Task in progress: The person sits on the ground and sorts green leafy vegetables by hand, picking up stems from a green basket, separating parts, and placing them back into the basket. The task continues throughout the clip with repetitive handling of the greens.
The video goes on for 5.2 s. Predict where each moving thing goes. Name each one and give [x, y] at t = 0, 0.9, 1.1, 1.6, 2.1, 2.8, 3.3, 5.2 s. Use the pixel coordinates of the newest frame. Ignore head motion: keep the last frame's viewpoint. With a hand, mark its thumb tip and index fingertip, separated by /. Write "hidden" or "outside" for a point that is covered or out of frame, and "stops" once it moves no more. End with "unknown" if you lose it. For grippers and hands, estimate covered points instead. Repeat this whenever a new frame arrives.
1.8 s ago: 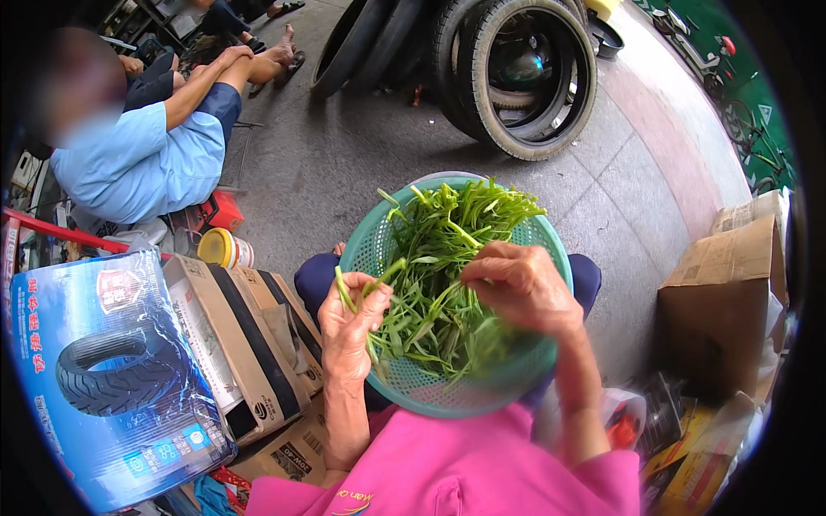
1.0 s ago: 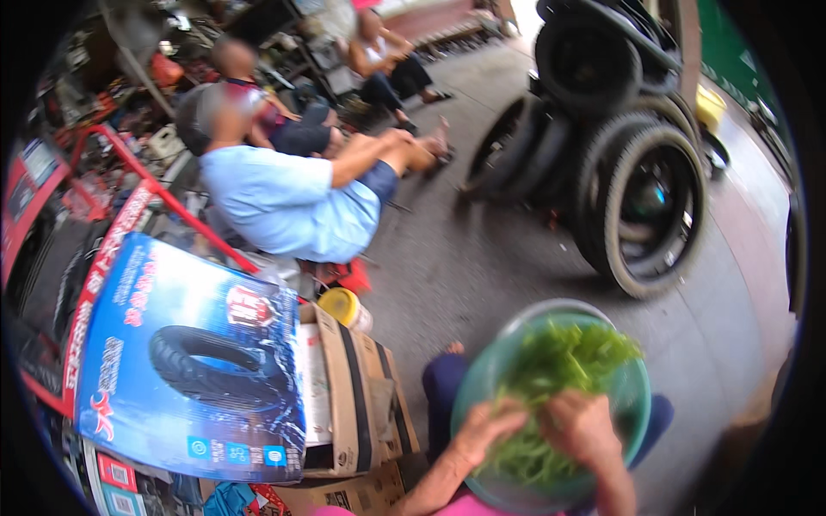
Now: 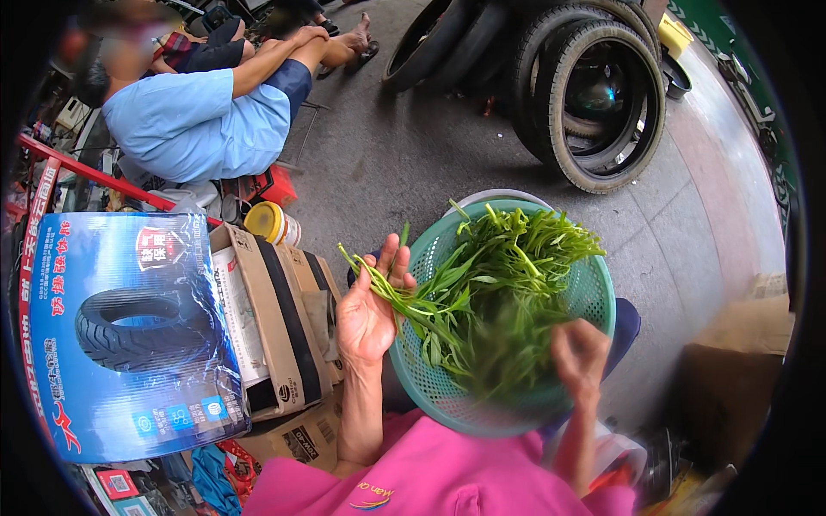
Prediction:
bunch of leafy green stems: [403, 299] [397, 331] [401, 338] [409, 335] [429, 345] [469, 344] [454, 327] [452, 359]
leafy green stalk: hidden hidden [519, 263] [557, 263] [494, 333] [501, 325] [485, 296] hidden
left hand: [362, 267]/[369, 257] [351, 285]/[377, 279] [343, 324]/[396, 284] [420, 297]/[424, 296] [449, 321]/[455, 311] [487, 340]/[486, 331] [469, 305]/[477, 299] [476, 326]/[489, 302]
right hand: [558, 329]/[560, 338] [530, 268]/[537, 265] [537, 275]/[541, 270] [593, 284]/[596, 276] [529, 332]/[526, 322] [511, 333]/[530, 277] [537, 290]/[528, 244] [556, 352]/[556, 345]

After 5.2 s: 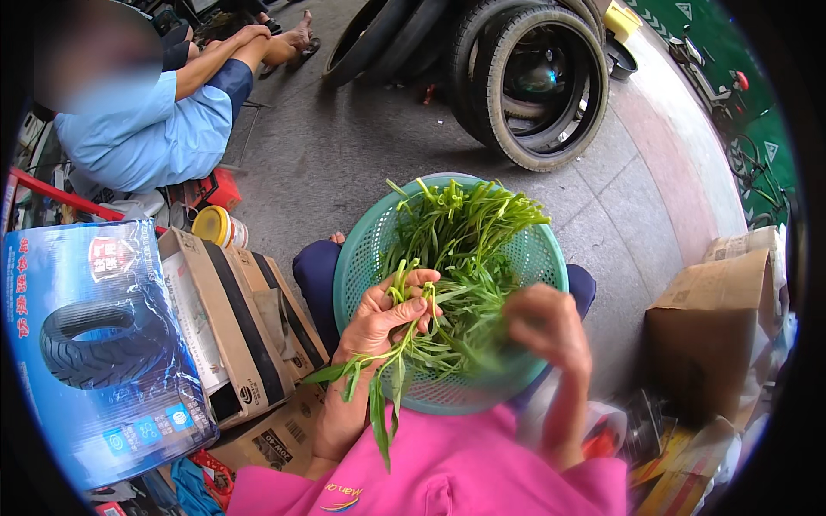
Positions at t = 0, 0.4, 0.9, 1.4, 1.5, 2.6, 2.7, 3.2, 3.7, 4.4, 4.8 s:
bunch of leafy green stems: [403, 338] [415, 345] [418, 342] [421, 339] [425, 343] [435, 340] [432, 341] [432, 341] [381, 289] [357, 304] [343, 326]
left hand: [422, 301]/[432, 277] [438, 310]/[436, 298] [441, 310]/[441, 300] [432, 298]/[438, 294] [442, 306]/[447, 300] [445, 293]/[447, 289] [442, 292]/[449, 292] [445, 297]/[455, 297] [343, 248]/[338, 230] [300, 259]/[304, 255] [307, 272]/[303, 279]
right hand: [509, 321]/[508, 313] [447, 317]/[458, 302] [458, 309]/[462, 302] [500, 296]/[500, 297] [473, 304]/[478, 292] [467, 308]/[490, 261] [466, 312]/[482, 266] [483, 274]/[491, 253] [527, 300]/[524, 286] [529, 281]/[526, 277] [504, 276]/[502, 264]

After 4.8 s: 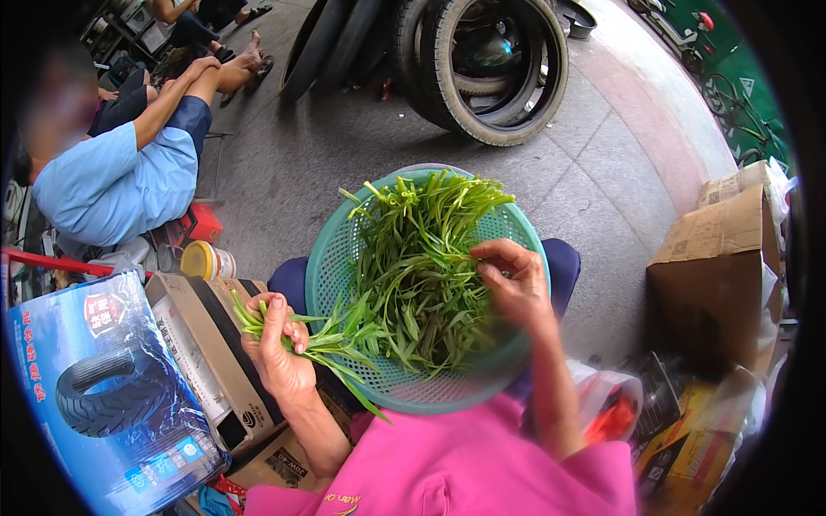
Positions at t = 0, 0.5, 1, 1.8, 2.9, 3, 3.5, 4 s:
bunch of leafy green stems: [316, 342] [330, 343] [384, 332] [397, 349] [319, 351] [324, 352] [387, 335] [387, 345]
leafy green stalk: [445, 262] [451, 260] [409, 277] hidden hidden hidden hidden hidden
leafy green stalk: hidden hidden hidden [438, 262] [419, 268] [413, 271] [368, 309] hidden
left hand: [273, 295]/[272, 302] [305, 295]/[304, 299] [414, 323]/[408, 295] [427, 350]/[431, 335] [331, 312]/[326, 313] [336, 313]/[330, 313] [397, 327]/[406, 302] [406, 332]/[411, 316]
right hand: [478, 265]/[473, 253] [487, 251]/[486, 238] [438, 300]/[428, 278] [449, 336]/[450, 327] [487, 284]/[489, 274] [488, 287]/[488, 278] [455, 328]/[452, 322] [443, 321]/[444, 313]

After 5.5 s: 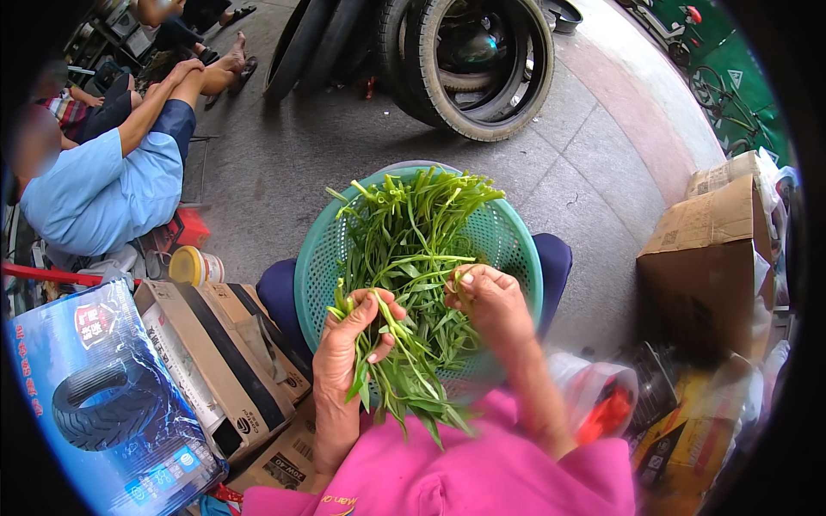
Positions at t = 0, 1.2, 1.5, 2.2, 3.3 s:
bunch of leafy green stems: [390, 359] [339, 348] [375, 335] [379, 345] [382, 331]
left hand: [364, 295]/[383, 295] [331, 293]/[337, 280] [382, 302]/[378, 295] [367, 308]/[368, 301] [406, 318]/[399, 309]
right hand: [465, 276]/[457, 280] [438, 329]/[437, 308] [414, 344]/[410, 331] [455, 296]/[446, 295] [467, 295]/[459, 280]

